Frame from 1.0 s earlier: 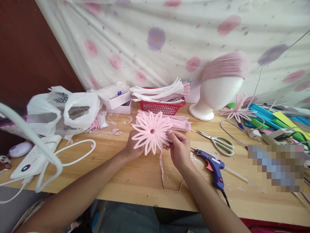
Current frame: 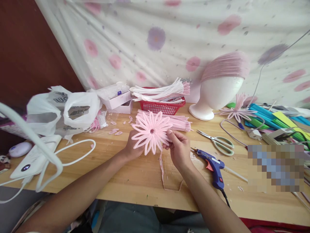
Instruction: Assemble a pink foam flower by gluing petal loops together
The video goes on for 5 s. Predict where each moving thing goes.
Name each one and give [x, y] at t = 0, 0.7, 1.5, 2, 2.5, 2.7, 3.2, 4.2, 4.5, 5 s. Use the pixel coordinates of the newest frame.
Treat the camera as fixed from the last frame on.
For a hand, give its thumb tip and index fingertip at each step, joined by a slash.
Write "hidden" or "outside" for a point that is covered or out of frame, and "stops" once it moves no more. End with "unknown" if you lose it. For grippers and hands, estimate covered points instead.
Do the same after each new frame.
large pink looped flower: [152, 132] [152, 132] [152, 132] [153, 131] [154, 131] [151, 128] [146, 122] [147, 131] [147, 134] [150, 133]
right hand: [167, 131]/[165, 136] [167, 131]/[164, 137] [167, 131]/[165, 136] [167, 130]/[165, 137] [186, 124]/[168, 128] [183, 124]/[171, 127] [174, 127]/[169, 129] [167, 126]/[164, 123] [155, 130]/[154, 127] [158, 127]/[158, 125]

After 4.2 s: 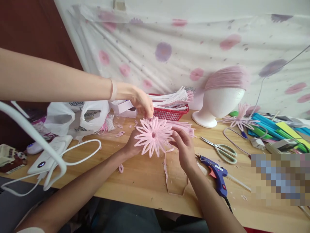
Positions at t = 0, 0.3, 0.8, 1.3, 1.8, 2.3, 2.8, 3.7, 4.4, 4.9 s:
large pink looped flower: [154, 135] [154, 138] [156, 138] [155, 142] [154, 143] [155, 141] [158, 147] [155, 144] [156, 141] [158, 143]
blue hot glue gun: [217, 170] [217, 170] [217, 170] [217, 170] [217, 170] [217, 170] [217, 170] [217, 170] [216, 170] [229, 166]
small pink petal loop: [133, 120] [133, 120] [133, 120] [133, 120] [157, 124] [177, 143] [176, 149] [173, 161] stops
left hand: [155, 139]/[152, 138] [155, 144]/[151, 146] [142, 129]/[149, 134] [154, 137]/[153, 137] [150, 135]/[148, 138] [149, 135]/[148, 138] [153, 139]/[152, 143] [151, 137]/[150, 138] [149, 136]/[150, 137] [151, 139]/[152, 141]
right hand: [172, 132]/[169, 129] [162, 135]/[160, 132] [165, 133]/[163, 130] [162, 132]/[163, 123] [158, 123]/[158, 123] [175, 143]/[177, 144] [174, 153]/[174, 153] [183, 157]/[181, 161] [212, 176]/[216, 182] [223, 178]/[230, 175]

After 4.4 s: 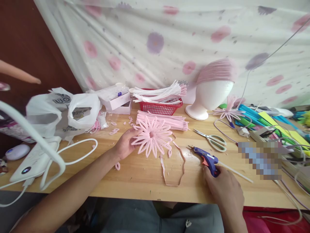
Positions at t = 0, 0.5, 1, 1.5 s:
blue hot glue gun: [208, 159] [220, 155] [203, 158] [198, 159]
left hand: [144, 131]/[146, 132] [147, 134]/[148, 135] [148, 135]/[150, 137] [148, 138]/[153, 137]
right hand: [205, 165]/[209, 169] [215, 165]/[221, 162] [191, 168]/[190, 166] [189, 169]/[184, 167]

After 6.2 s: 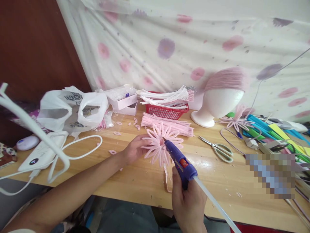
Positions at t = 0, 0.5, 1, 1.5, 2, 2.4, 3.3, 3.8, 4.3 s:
large pink looped flower: [162, 143] [162, 143] [161, 141] [158, 137] [159, 139] [160, 138] [160, 142] stops
blue hot glue gun: [181, 161] [181, 161] [215, 160] [212, 162] [210, 165] stops
small pink petal loop: hidden hidden [174, 159] [174, 159] [174, 159] [177, 155] [163, 134] stops
left hand: [153, 142]/[161, 141] [153, 142]/[160, 141] [153, 140]/[158, 139] [150, 136]/[155, 136] [151, 138]/[156, 137] [151, 138]/[157, 137] [154, 141]/[159, 139] [155, 141]/[158, 140] [157, 141]/[158, 139]

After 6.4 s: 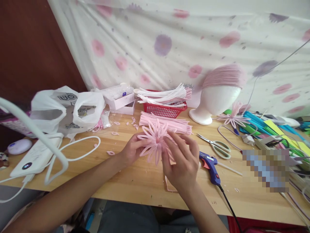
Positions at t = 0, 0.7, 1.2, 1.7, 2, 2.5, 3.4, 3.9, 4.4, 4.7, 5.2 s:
large pink looped flower: [157, 140] [158, 144] [156, 145] [155, 144] [156, 144] [156, 144] [156, 143] [155, 134] [156, 135] [154, 138] [152, 138]
left hand: [155, 140]/[156, 139] [157, 141]/[157, 139] [158, 140]/[156, 136] [157, 139]/[154, 137] [158, 140]/[155, 137] [158, 140]/[154, 138] [156, 137]/[154, 137] [142, 130]/[148, 132] [145, 131]/[148, 133] [153, 135]/[151, 133] [154, 137]/[152, 135]
right hand: [166, 147]/[164, 137] [162, 136]/[164, 139] [159, 135]/[160, 136] [159, 135]/[160, 136] [159, 135]/[161, 135] [159, 135]/[161, 135] [161, 132]/[161, 135] [187, 134]/[182, 138] [209, 167]/[210, 165] [158, 149]/[153, 136] [153, 147]/[151, 133]

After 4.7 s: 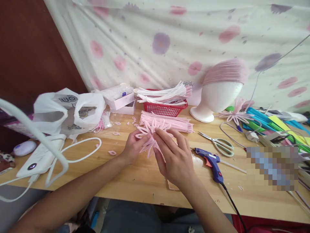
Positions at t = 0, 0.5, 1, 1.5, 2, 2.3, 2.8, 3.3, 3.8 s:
large pink looped flower: [154, 137] [152, 136] [153, 137] [153, 138] [153, 139] [153, 140] [155, 142] stops
left hand: [153, 134]/[151, 132] [154, 136]/[152, 134] [154, 136]/[154, 135] [151, 131]/[152, 136] [151, 130]/[149, 139] stops

